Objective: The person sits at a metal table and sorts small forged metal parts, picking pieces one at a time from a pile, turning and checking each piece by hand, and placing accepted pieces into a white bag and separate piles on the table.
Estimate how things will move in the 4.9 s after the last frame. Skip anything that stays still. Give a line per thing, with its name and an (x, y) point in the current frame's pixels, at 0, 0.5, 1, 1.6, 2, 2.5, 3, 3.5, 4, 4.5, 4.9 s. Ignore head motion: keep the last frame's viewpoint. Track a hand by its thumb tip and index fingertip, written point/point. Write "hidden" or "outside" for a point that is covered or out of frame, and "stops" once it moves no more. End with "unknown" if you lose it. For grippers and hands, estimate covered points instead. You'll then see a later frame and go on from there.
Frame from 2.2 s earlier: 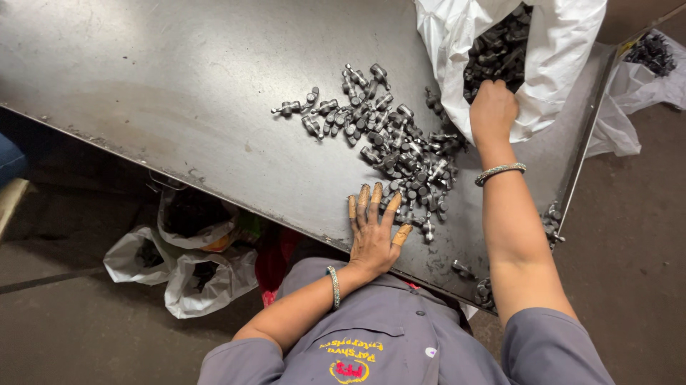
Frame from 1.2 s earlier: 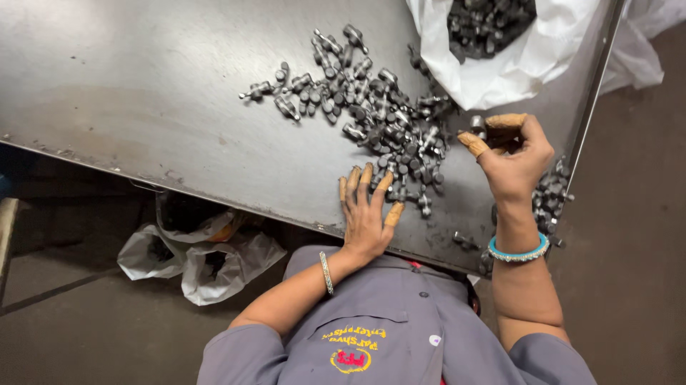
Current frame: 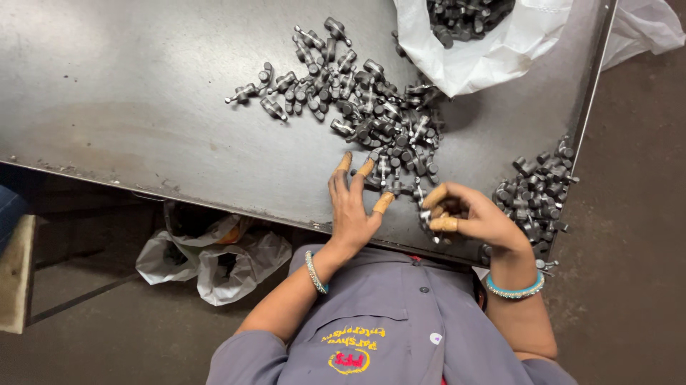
small forged metal rocker arm: (431, 221) (468, 146) hidden hidden hidden hidden hidden hidden hidden hidden hidden
small forged metal rocker arm: (419, 194) (419, 194) (415, 193) (436, 200) (477, 212) (429, 213) (376, 199) (397, 208) (364, 197) (359, 190) hidden
small forged metal rocker arm: hidden hidden hidden hidden hidden hidden (418, 200) (443, 212) hidden hidden hidden
small forged metal rocker arm: hidden hidden hidden hidden hidden hidden hidden hidden (416, 188) (443, 209) (410, 211)
left hand: (387, 197)/(366, 164) (386, 201)/(365, 156) (382, 195)/(372, 156) (390, 196)/(377, 166) (412, 204)/(400, 183) (398, 187)/(418, 197) (384, 188)/(388, 192) (409, 199)/(414, 199) (373, 185)/(382, 177) (377, 191)/(377, 168) (388, 190)/(404, 197)
right hand: (436, 224)/(429, 203) (465, 141)/(475, 131) (417, 208)/(426, 200) (433, 208)/(451, 198) (488, 217)/(483, 200) (442, 219)/(445, 204) (411, 212)/(425, 193) (453, 216)/(454, 201) (413, 201)/(424, 184) (455, 209)/(451, 198) (431, 206)/(430, 193)

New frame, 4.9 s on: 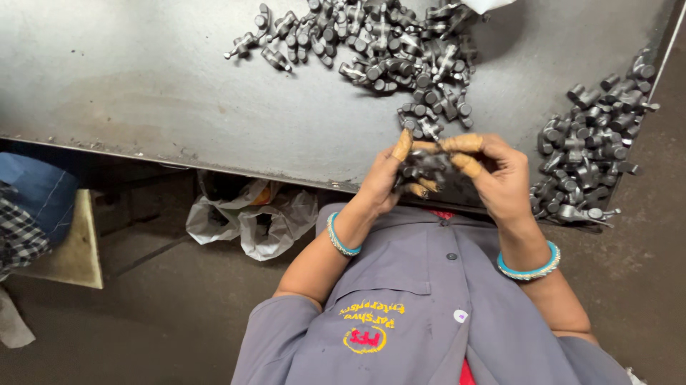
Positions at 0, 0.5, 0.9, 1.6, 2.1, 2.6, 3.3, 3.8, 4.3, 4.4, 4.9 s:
small forged metal rocker arm: hidden (439, 138) (439, 167) hidden hidden hidden hidden hidden hidden hidden hidden
small forged metal rocker arm: hidden hidden hidden (494, 127) (456, 154) (389, 176) hidden hidden hidden hidden hidden
small forged metal rocker arm: hidden hidden hidden hidden hidden (448, 105) (452, 144) hidden hidden hidden hidden
handful of forged metal parts: (413, 168) (374, 154) (411, 169) (398, 163) (410, 172) (396, 166) (414, 167) (403, 131) hidden hidden hidden
small forged metal rocker arm: hidden hidden hidden hidden hidden hidden hidden hidden (436, 116) (454, 131) (456, 144)
left hand: (407, 140)/(428, 147) (365, 122)/(395, 133) (408, 133)/(439, 144) (389, 132)/(420, 139) (404, 137)/(434, 144) (388, 131)/(421, 138) (404, 132)/(438, 135) (377, 86)/(425, 82) outside (464, 20)/outside (443, 159)/(435, 137)
right hand: (457, 156)/(455, 140) (452, 145)/(459, 135) (465, 156)/(469, 142) (505, 135)/(504, 117) (478, 160)/(471, 142) (440, 118)/(448, 93) (465, 146)/(458, 132) (428, 134)/(421, 108) (434, 137)/(434, 120) (447, 138)/(449, 121) (472, 150)/(472, 130)

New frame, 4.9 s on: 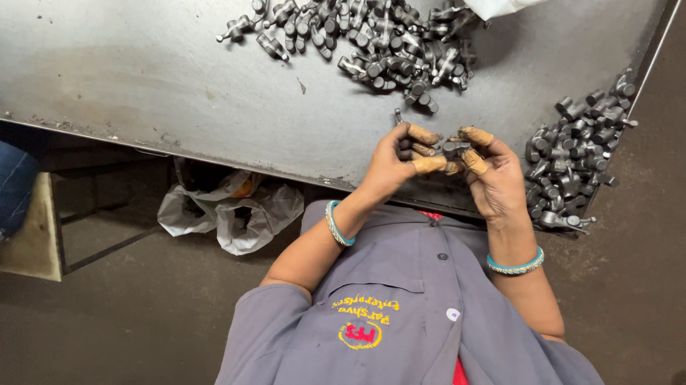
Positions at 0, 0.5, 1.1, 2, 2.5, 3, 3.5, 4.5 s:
small forged metal rocker arm: (452, 148) (428, 165) hidden hidden hidden hidden hidden hidden
small forged metal rocker arm: hidden hidden hidden (492, 148) (416, 178) hidden hidden hidden
small forged metal rocker arm: hidden hidden hidden hidden (462, 144) (482, 143) hidden hidden
left hand: (441, 162)/(433, 139) (419, 135)/(426, 137) (376, 89)/(349, 54) (423, 141)/(421, 134) (418, 146)/(432, 162) (407, 140)/(432, 155) (406, 132)/(436, 142) (397, 135)/(429, 140)
right hand: (469, 154)/(469, 134) (442, 162)/(445, 146) (433, 95)/(437, 67) (514, 150)/(492, 148) (447, 159)/(468, 128) (498, 145)/(499, 135) (456, 125)/(465, 108) (436, 121)/(441, 101)

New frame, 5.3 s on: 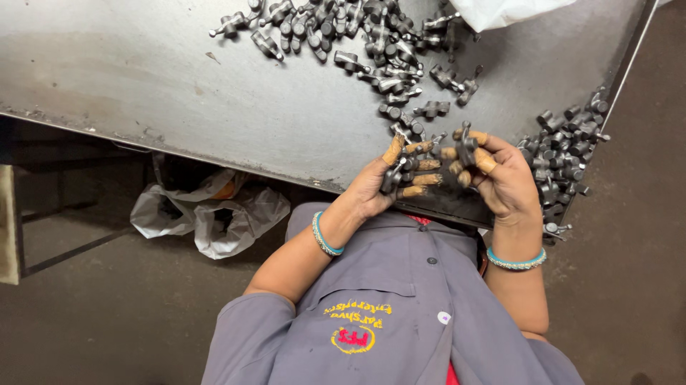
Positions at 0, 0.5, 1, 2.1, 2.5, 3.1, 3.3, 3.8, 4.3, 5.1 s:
small forged metal rocker arm: (432, 109) (431, 107) (452, 137) hidden hidden hidden hidden hidden hidden hidden
handful of forged metal parts: (400, 173) (397, 173) (401, 176) (462, 58) hidden hidden hidden hidden hidden hidden
small forged metal rocker arm: hidden hidden hidden (450, 150) (446, 143) (445, 155) (410, 158) hidden hidden hidden
small forged metal rocker arm: (445, 78) (445, 78) (445, 78) (445, 78) (445, 78) (445, 78) (445, 78) (447, 102) (460, 164) (384, 164)
small forged metal rocker arm: (468, 88) (468, 88) (468, 88) (468, 88) (468, 88) (468, 88) (468, 88) (468, 88) (468, 88) (482, 129)
left hand: (394, 144)/(422, 147) (391, 149)/(405, 155) (398, 145)/(418, 149) outside outside (408, 138)/(424, 137) (414, 135)/(425, 140) (397, 136)/(377, 103) (418, 143)/(414, 129) (407, 155)/(409, 145)
right hand: (478, 156)/(462, 138) (442, 114)/(441, 98) (472, 144)/(458, 127) (430, 165)/(455, 136) (435, 154)/(449, 134) (459, 153)/(451, 139) (446, 123)/(458, 98) (442, 113)/(455, 91) (471, 155)/(458, 147) (474, 143)/(487, 122)

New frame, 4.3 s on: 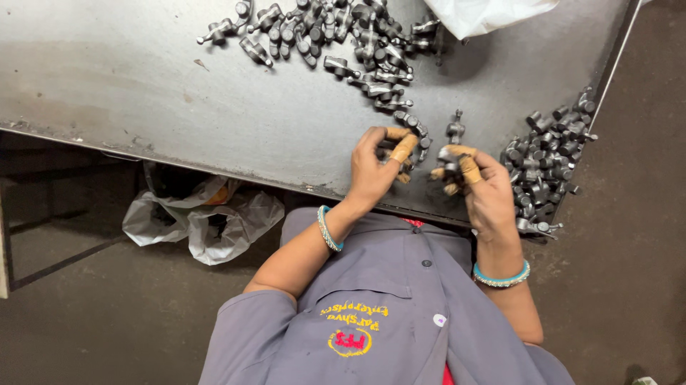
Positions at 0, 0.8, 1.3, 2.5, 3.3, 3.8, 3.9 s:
small forged metal rocker arm: (451, 167) (376, 169) hidden hidden hidden hidden hidden
small forged metal rocker arm: (456, 128) (467, 135) (391, 182) hidden hidden hidden hidden
small forged metal rocker arm: hidden hidden hidden (426, 137) (452, 127) (411, 161) (407, 160)
handful of forged metal parts: hidden hidden (386, 176) (382, 178) (391, 189) (391, 178) (389, 176)
left hand: (410, 147)/(405, 133) (398, 159)/(400, 149) (386, 137)/(411, 156) (387, 149)/(403, 150) (404, 170)/(416, 158) (388, 141)/(418, 153) (385, 141)/(415, 152)
right hand: (461, 159)/(449, 150) (465, 146)/(477, 125) (420, 142)/(428, 124) (428, 146)/(428, 134) (446, 134)/(459, 114) (441, 144)/(445, 131) (436, 145)/(446, 131)

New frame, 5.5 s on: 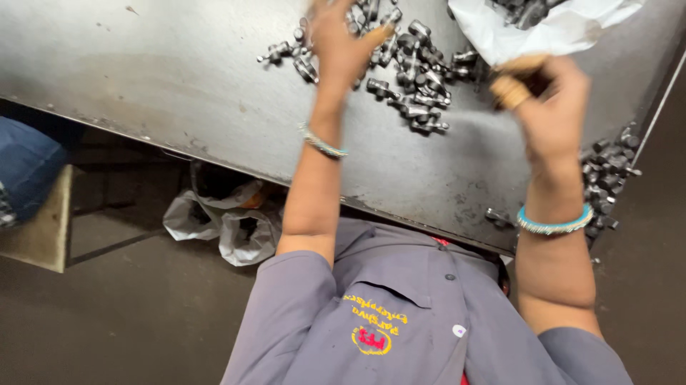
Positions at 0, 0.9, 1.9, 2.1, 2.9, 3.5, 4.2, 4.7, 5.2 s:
cluster of forged metal parts: hidden (403, 118) (456, 141) stops
small forged metal rocker arm: hidden (448, 166) (431, 186) (419, 181) hidden hidden hidden hidden hidden
small forged metal rocker arm: hidden hidden hidden (480, 149) (513, 178) (467, 171) hidden hidden hidden
small forged metal rocker arm: hidden hidden hidden hidden hidden hidden (507, 171) (450, 195) hidden
small forged metal rocker arm: hidden hidden hidden hidden hidden hidden hidden (472, 164) (493, 156)
handful of forged metal parts: hidden hidden hidden hidden hidden (446, 195) (425, 194) (438, 197) (421, 198)
right hand: (497, 80)/(507, 64) (440, 176)/(452, 152) (479, 174)/(481, 157) (489, 153)/(486, 141) (520, 188)/(529, 171) (488, 179)/(492, 165) (516, 170)/(518, 161) (479, 174)/(485, 162) (501, 160)/(510, 148)

